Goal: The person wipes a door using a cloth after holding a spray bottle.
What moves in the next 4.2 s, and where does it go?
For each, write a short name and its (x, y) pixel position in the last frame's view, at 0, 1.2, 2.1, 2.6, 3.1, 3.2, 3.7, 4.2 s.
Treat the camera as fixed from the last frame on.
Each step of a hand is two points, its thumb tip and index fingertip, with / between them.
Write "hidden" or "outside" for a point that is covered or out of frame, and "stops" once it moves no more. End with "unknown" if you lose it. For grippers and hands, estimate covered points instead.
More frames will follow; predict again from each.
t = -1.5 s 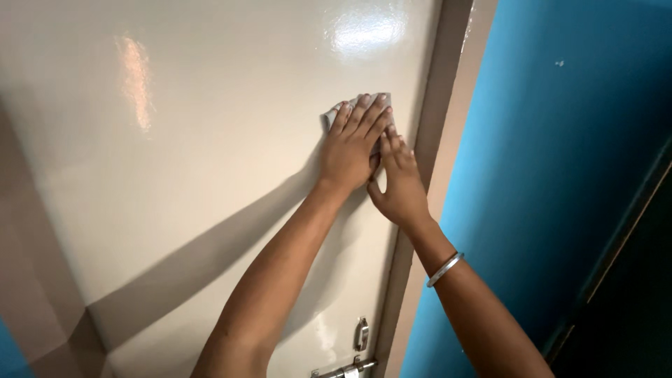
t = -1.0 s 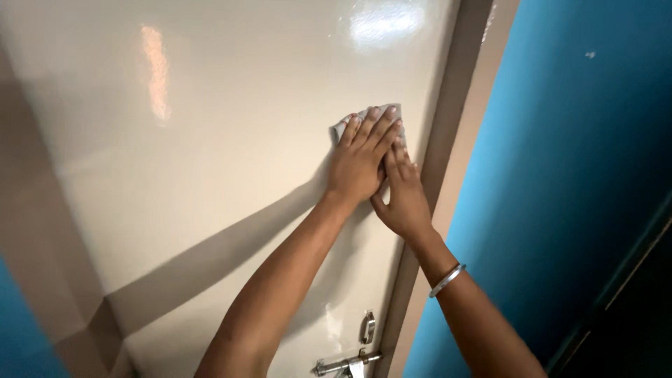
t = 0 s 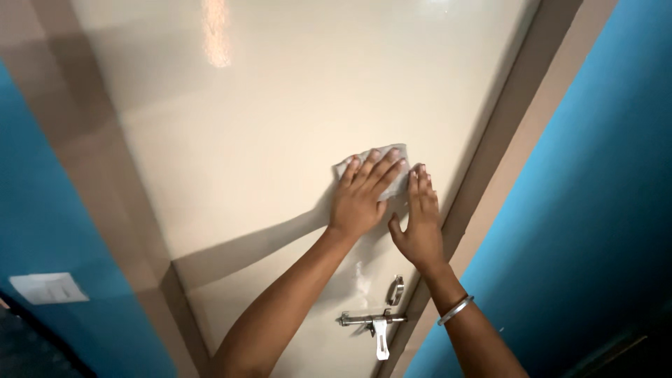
folded gray cloth: (375, 173) (322, 209) (309, 232) (308, 234) (300, 245) (297, 237) (310, 241) (299, 224)
left hand: (385, 197)/(401, 160) (346, 233)/(335, 193) (329, 252)/(311, 218) (341, 247)/(312, 218) (328, 254)/(301, 229) (329, 246)/(299, 220) (332, 259)/(319, 226) (325, 241)/(306, 208)
right hand: (395, 218)/(415, 171) (374, 234)/(404, 186) (369, 239)/(410, 189) (365, 249)/(409, 198) (367, 250)/(408, 202) (367, 249)/(408, 202) (365, 253)/(405, 207) (364, 254)/(402, 210)

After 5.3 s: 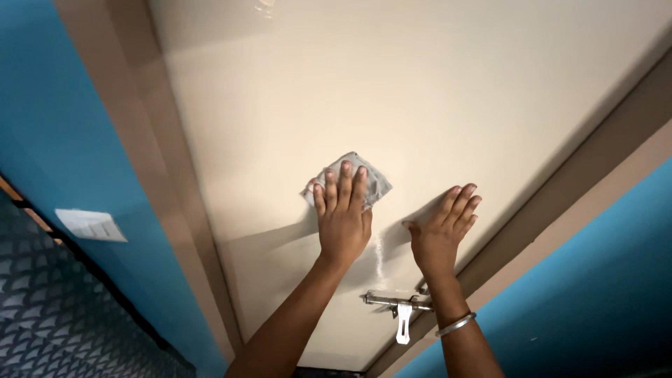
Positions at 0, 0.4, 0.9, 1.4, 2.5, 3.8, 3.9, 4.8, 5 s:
folded gray cloth: (346, 185) (331, 202) (299, 178) (319, 198) (300, 209) (309, 206) (309, 206) (312, 202) (315, 191)
left hand: (366, 209)/(360, 171) (347, 224)/(340, 187) (327, 193)/(293, 162) (347, 213)/(318, 184) (332, 218)/(290, 194) (334, 223)/(311, 191) (331, 226)/(308, 192) (337, 216)/(310, 185) (345, 203)/(313, 173)
right hand: (404, 224)/(458, 190) (401, 223)/(452, 190) (401, 227)/(448, 191) (395, 227)/(446, 191) (397, 229)/(446, 195) (402, 231)/(442, 200) (400, 236)/(442, 203) (377, 244)/(393, 201) (377, 247)/(394, 202)

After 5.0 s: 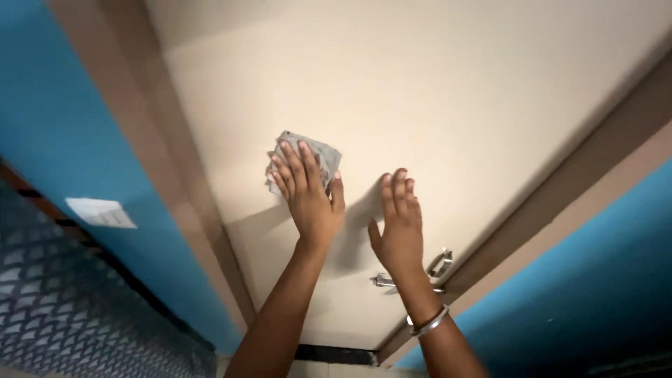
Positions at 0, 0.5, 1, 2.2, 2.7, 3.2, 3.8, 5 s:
folded gray cloth: (304, 164) (333, 173) (328, 178) (377, 174) (345, 192) (333, 174) (385, 177) (366, 186)
left hand: (337, 177)/(302, 144) (351, 195)/(339, 157) (347, 202)/(338, 163) (399, 200)/(393, 161) (368, 213)/(347, 177) (357, 191)/(330, 156) (400, 203)/(400, 164) (381, 205)/(373, 172)
right hand: (372, 222)/(390, 175) (376, 229)/(398, 181) (396, 221)/(431, 175) (428, 223)/(467, 178) (425, 230)/(471, 183) (423, 228)/(472, 187) (420, 228)/(476, 184) (420, 224)/(474, 179)

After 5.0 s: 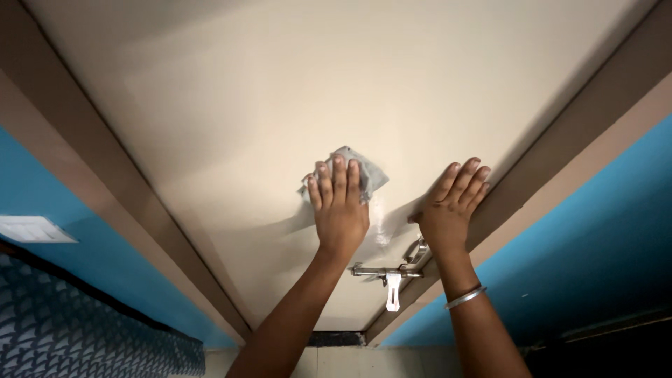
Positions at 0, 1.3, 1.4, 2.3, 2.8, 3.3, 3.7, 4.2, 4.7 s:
folded gray cloth: (345, 177) (359, 186) (348, 192) (337, 188) (343, 183) (348, 163) (380, 155) (381, 176) (349, 199)
left hand: (362, 197)/(352, 163) (376, 203)/(369, 169) (367, 209)/(356, 174) (338, 215)/(334, 176) (373, 205)/(350, 171) (386, 186)/(357, 149) (417, 181)/(401, 142) (399, 199)/(401, 164) (369, 220)/(362, 186)
right hand: (406, 215)/(459, 166) (416, 211)/(472, 165) (418, 210)/(472, 165) (420, 208)/(474, 169) (420, 208)/(469, 168) (418, 208)/(469, 169) (426, 204)/(470, 171) (419, 211)/(468, 171) (417, 219)/(467, 173)

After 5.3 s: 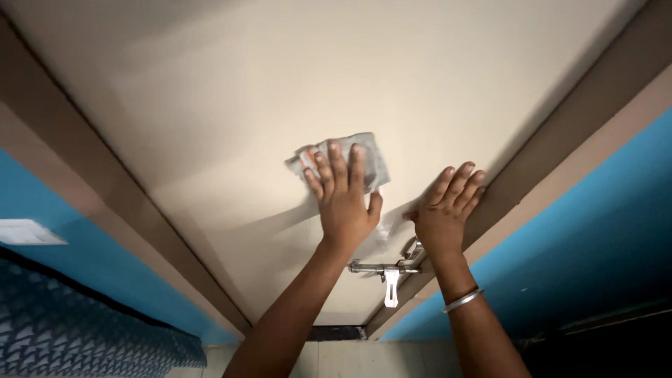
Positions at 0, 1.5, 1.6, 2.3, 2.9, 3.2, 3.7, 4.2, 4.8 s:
folded gray cloth: (340, 165) (339, 188) (338, 180) (384, 188) (351, 166) (380, 143) (386, 181) (343, 186) (351, 154)
left hand: (376, 192)/(355, 148) (364, 213)/(344, 171) (368, 206)/(346, 162) (392, 206)/(409, 174) (368, 193)/(373, 147) (407, 164)/(410, 123) (389, 198)/(415, 167) (354, 208)/(367, 171) (386, 171)/(375, 132)
right hand: (403, 211)/(455, 170) (406, 211)/(458, 171) (407, 210)/(460, 171) (416, 207)/(461, 170) (411, 210)/(464, 172) (413, 209)/(465, 172) (412, 215)/(462, 176) stops

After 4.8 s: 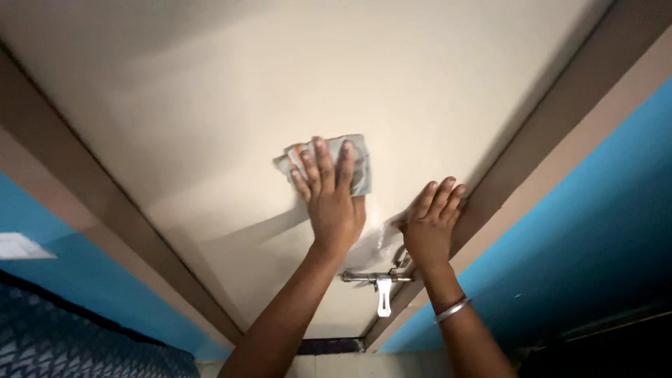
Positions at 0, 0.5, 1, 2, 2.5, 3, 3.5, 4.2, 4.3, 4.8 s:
folded gray cloth: (327, 166) (375, 193) (338, 205) (392, 196) (401, 227) (386, 243) (447, 244) (439, 217) (441, 216) (463, 200)
left hand: (362, 181)/(348, 144) (388, 212)/(403, 178) (352, 229)/(360, 189) (405, 212)/(418, 183) (413, 250)/(422, 214) (383, 249)/(387, 236) (403, 277)/(402, 245) (368, 245)/(357, 205) (371, 243)/(359, 207) (368, 237)/(349, 203)
right hand: (396, 221)/(436, 185) (402, 217)/(440, 185) (396, 223)/(439, 185) (413, 219)/(431, 192) (398, 255)/(430, 222) (393, 281)/(422, 252) (457, 261)/(454, 248) (393, 234)/(450, 207) (388, 227)/(452, 204) (400, 223)/(459, 191)

